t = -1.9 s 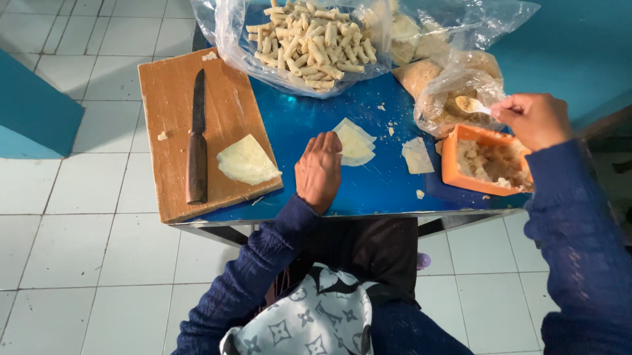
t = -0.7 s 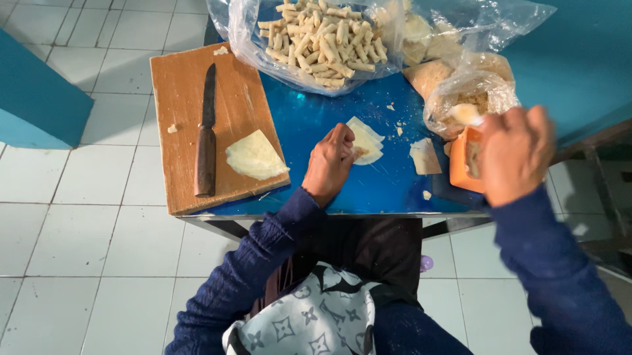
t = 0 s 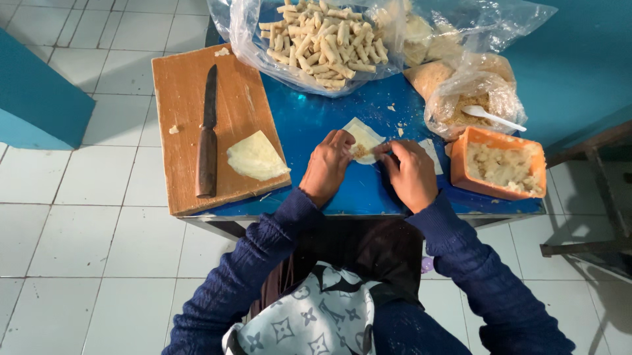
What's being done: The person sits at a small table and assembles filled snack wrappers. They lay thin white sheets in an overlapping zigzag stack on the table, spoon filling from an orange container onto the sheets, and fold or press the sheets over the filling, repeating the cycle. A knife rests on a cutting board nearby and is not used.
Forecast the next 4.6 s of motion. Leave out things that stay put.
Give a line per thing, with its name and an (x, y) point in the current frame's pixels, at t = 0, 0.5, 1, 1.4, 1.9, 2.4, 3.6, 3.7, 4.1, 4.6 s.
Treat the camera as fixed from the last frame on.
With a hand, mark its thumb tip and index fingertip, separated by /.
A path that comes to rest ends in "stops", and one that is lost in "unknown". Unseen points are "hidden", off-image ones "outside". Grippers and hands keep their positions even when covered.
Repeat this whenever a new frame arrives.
left hand: (351, 155)/(351, 142) (349, 153)/(352, 142) (347, 147)/(350, 145) (351, 142)/(352, 142) (351, 154)/(353, 141) (354, 140)/(352, 137) (340, 161)/(348, 152) (340, 163)/(350, 149) (343, 164)/(349, 153) (342, 168)/(348, 154)
right hand: (381, 157)/(380, 150) (372, 163)/(372, 144) (367, 145)/(361, 137) (366, 149)/(363, 144) (362, 145)/(364, 138) (363, 148)/(365, 141) (360, 148)/(362, 139) (359, 147)/(362, 138) (359, 145)/(360, 138) (360, 139)/(361, 135)

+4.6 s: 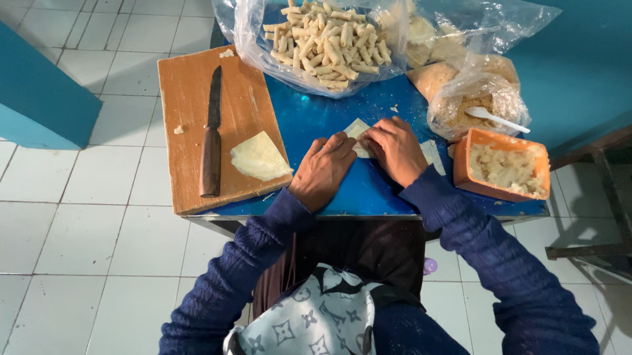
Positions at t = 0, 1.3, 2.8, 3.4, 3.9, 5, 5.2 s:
white plastic spoon: (495, 118) (495, 118) (495, 118) (487, 113) (496, 111) (377, 183) (468, 127)
thin white wrapper sheet: hidden (363, 143) (363, 143) (373, 167) (360, 176) stops
left hand: (345, 168)/(351, 155) (352, 173)/(362, 155) (348, 128)/(343, 122) (365, 159)/(362, 143) (344, 183)/(338, 154) (340, 185)/(332, 181) (339, 183)/(335, 182)
right hand: (363, 140)/(364, 136) (357, 129)/(353, 124) (482, 91)/(473, 87) (490, 100)/(486, 108) (506, 105)/(502, 104) (402, 188)/(388, 177) (478, 141)/(477, 138)

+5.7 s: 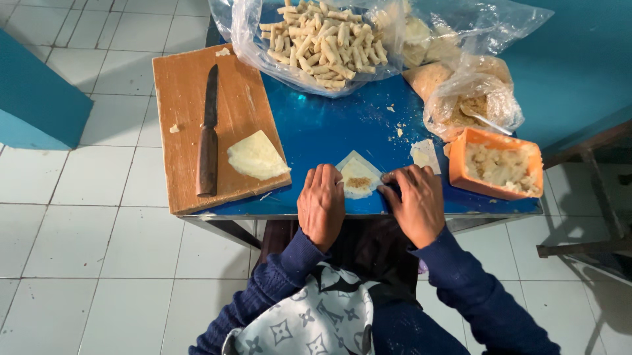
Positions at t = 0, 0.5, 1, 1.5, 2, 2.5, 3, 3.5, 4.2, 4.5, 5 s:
thin white wrapper sheet: (358, 176) (361, 176) (358, 176) (360, 172) (358, 172) (358, 170) (357, 170) (356, 170) (356, 170) (351, 163) (354, 154)
left hand: (339, 183)/(336, 181) (351, 184)/(348, 173) (356, 204)/(355, 178) (349, 179)/(351, 174) (353, 183)/(351, 177) (350, 175)/(349, 176) (349, 172)/(350, 170) (349, 175)/(348, 173) (351, 174)/(349, 165) (347, 189)/(348, 172) (364, 208)/(364, 178)
right hand: (382, 187)/(388, 180) (379, 185)/(379, 177) (373, 180)/(375, 177) (366, 190)/(367, 177) (365, 183)/(364, 176) (362, 186)/(366, 175) (358, 184)/(365, 175) (364, 175)/(361, 168) (365, 175)/(366, 167) (374, 172)/(354, 153) (358, 159)/(346, 139)

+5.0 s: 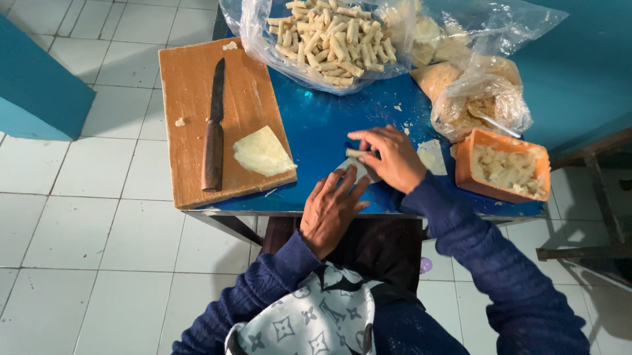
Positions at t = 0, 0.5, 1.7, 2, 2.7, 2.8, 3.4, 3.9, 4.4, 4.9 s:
white plastic spoon: (495, 122) (495, 122) (495, 122) (495, 122) (495, 122) (489, 120) (480, 116) (435, 140) (377, 171) (502, 109)
torn wrapper scrap: (432, 157) (429, 151) hidden hidden (426, 172) stops
left hand: (366, 207)/(368, 177) (353, 197)/(359, 180) (343, 192)/(368, 173) (355, 201)/(367, 176) (357, 201)/(371, 177) (356, 199)/(371, 176) (344, 172)/(336, 162) (344, 172)/(338, 155) (341, 169)/(337, 148) (341, 169)/(338, 147)
right hand: (362, 158)/(350, 137) (420, 170)/(430, 164) (383, 195)/(378, 185) (382, 187)/(381, 182) (471, 145)/(456, 136) (493, 110)/(495, 115) (475, 110)/(475, 108) (451, 147)/(442, 141) (395, 175)/(392, 169) (509, 118)/(514, 121)

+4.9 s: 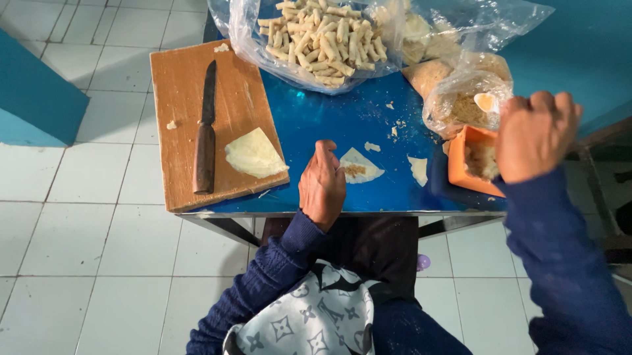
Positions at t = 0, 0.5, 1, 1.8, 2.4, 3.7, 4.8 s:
white plastic spoon: (494, 105) (480, 115) stops
stack of pale wrapper sheets: (255, 154) (255, 154) (255, 154) (255, 154) (255, 154) (255, 154) (275, 153)
left hand: (336, 169)/(332, 146) (336, 165)/(333, 144) (343, 168)/(342, 141) (348, 166)/(351, 164) (350, 173)/(349, 163) (349, 159)/(350, 153) (266, 148)/(257, 119)
right hand: (502, 113)/(506, 116) (386, 168)/(391, 164) (376, 176)/(372, 167) (366, 162)/(368, 159) (361, 166)/(361, 160) (369, 161)/(363, 152) (317, 132)/(310, 123)

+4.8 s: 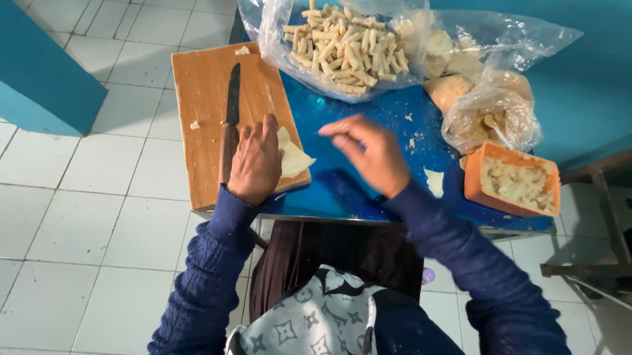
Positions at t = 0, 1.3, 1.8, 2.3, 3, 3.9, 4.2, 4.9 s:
stack of pale wrapper sheets: (290, 156) (347, 167) (350, 170) (356, 178) (354, 184) (360, 185) (352, 180) (351, 177)
thin white wrapper sheet: hidden hidden hidden (360, 162) (361, 164) (364, 169) (389, 158) (381, 148)
left hand: (281, 151)/(274, 122) (341, 169)/(342, 157) (337, 170)/(341, 166) (360, 177)/(355, 169) (361, 177)/(355, 174) (361, 175)/(355, 177) (345, 172)/(341, 175) (344, 171)/(339, 175)
right hand: (334, 138)/(327, 129) (408, 136)/(405, 136) (380, 161)/(377, 152) (364, 179)/(368, 177) (370, 178)/(366, 175) (378, 175)/(375, 176) (411, 150)/(408, 148) (379, 165)/(380, 155)

